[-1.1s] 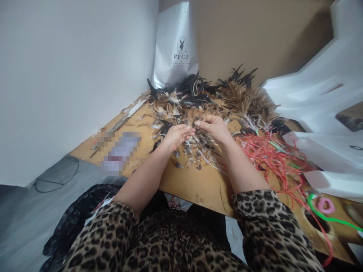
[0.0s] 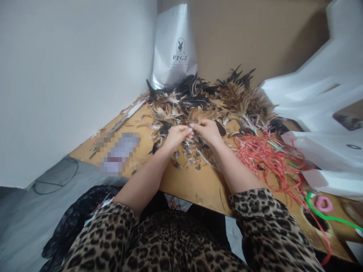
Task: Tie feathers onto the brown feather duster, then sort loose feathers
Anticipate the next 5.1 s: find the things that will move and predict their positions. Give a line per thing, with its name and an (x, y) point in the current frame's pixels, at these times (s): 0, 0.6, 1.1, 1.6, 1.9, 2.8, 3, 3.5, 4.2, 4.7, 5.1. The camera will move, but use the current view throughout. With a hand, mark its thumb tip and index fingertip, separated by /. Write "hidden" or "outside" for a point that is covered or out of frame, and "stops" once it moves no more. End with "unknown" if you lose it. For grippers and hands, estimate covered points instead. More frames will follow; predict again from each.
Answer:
bunch of brown feathers: (193, 119) (180, 111) (183, 112) (189, 118) (190, 118) (186, 115) (186, 115) (194, 119) (192, 117) (196, 118) (178, 112)
left hand: (194, 129)/(193, 132) (183, 119)/(182, 121) (185, 122)/(185, 123) (192, 127)/(192, 128) (194, 127)/(192, 130) (188, 124)/(188, 127) (188, 125)/(187, 126) (191, 129)/(192, 129) (189, 127)/(190, 127) (195, 129)/(194, 131) (182, 120)/(182, 122)
right hand: (189, 125)/(194, 128) (194, 129)/(195, 130) (194, 126)/(198, 128) (193, 123)/(198, 125) (192, 123)/(196, 126) (201, 125)/(200, 127) (203, 120)/(202, 122) (203, 113)/(203, 117) (195, 123)/(199, 126) (193, 124)/(199, 128) (196, 125)/(196, 127)

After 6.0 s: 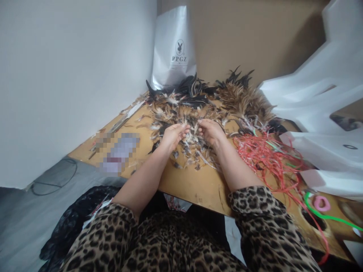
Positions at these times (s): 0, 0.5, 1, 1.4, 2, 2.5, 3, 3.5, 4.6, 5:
bunch of brown feathers: (185, 115) (189, 118) (189, 118) (190, 117) (182, 116) (183, 116) (197, 121) (185, 116) (184, 113) (179, 113)
left hand: (187, 125)/(186, 126) (191, 128)/(190, 129) (189, 127)/(189, 127) (193, 128)/(191, 132) (187, 124)/(186, 126) (188, 124)/(187, 127) (196, 132)/(194, 135) (188, 124)/(188, 128) (188, 124)/(187, 127) (184, 120)/(183, 124)
right hand: (197, 121)/(202, 123) (191, 123)/(195, 126) (192, 124)/(195, 126) (191, 124)/(194, 126) (198, 133)/(198, 135) (199, 141)/(197, 142) (202, 136)/(201, 138) (197, 128)/(198, 127) (193, 123)/(194, 125) (191, 132)/(191, 133)

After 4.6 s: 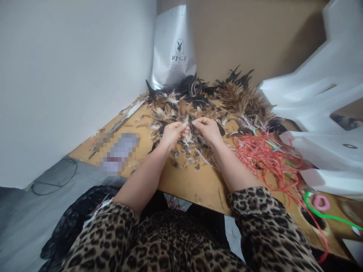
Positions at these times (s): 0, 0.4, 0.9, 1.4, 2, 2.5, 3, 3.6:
bunch of brown feathers: (184, 113) (179, 113) (182, 114) (186, 117) (189, 118) (186, 116) (179, 113) (183, 114)
right hand: (193, 123)/(193, 124) (191, 132)/(191, 132) (196, 124)/(196, 125) (195, 123)/(199, 121) (192, 123)/(195, 120) (194, 122)/(196, 118) (193, 132)/(191, 131) (202, 129)/(199, 130)

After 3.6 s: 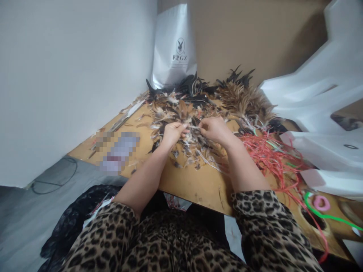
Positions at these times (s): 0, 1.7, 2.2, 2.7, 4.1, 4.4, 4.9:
bunch of brown feathers: (184, 113) (182, 113) (184, 114) (185, 115) (189, 117) stops
right hand: (203, 129)/(200, 130) (196, 126)/(197, 127) (194, 135)/(195, 137) (193, 134)/(195, 136) (194, 123)/(197, 126) stops

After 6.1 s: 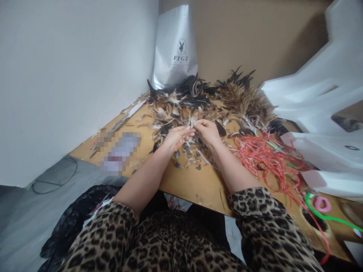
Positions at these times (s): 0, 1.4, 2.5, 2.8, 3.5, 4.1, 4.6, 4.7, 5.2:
bunch of brown feathers: (190, 118) (178, 110) (186, 116) (189, 117) (191, 117) (195, 118) stops
left hand: (191, 128)/(192, 128) (181, 120)/(183, 121) (187, 125)/(188, 125) (190, 127)/(190, 128) (189, 127)/(191, 128) (192, 129)/(193, 131) stops
right hand: (193, 123)/(195, 125) (193, 132)/(192, 133) (197, 126)/(197, 127) (195, 129)/(195, 129) (192, 127)/(195, 127) (192, 128)/(194, 128) unknown

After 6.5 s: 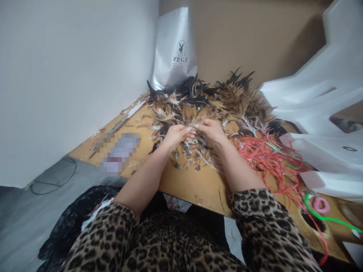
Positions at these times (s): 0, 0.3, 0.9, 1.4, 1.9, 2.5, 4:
bunch of brown feathers: (194, 117) (195, 117) (197, 117) (193, 116) (197, 117) (201, 120) (201, 131)
left hand: (192, 128)/(192, 131) (194, 129)/(193, 133) (196, 131)/(196, 136) (194, 129)/(194, 131) (195, 130)/(195, 132) (199, 135)/(197, 139) (201, 145)/(198, 149)
right hand: (195, 125)/(198, 128) (192, 126)/(197, 128) (194, 128)/(194, 126) (204, 128)/(205, 127) (212, 167)/(212, 167) (202, 145)/(205, 144) (203, 139)/(202, 143)

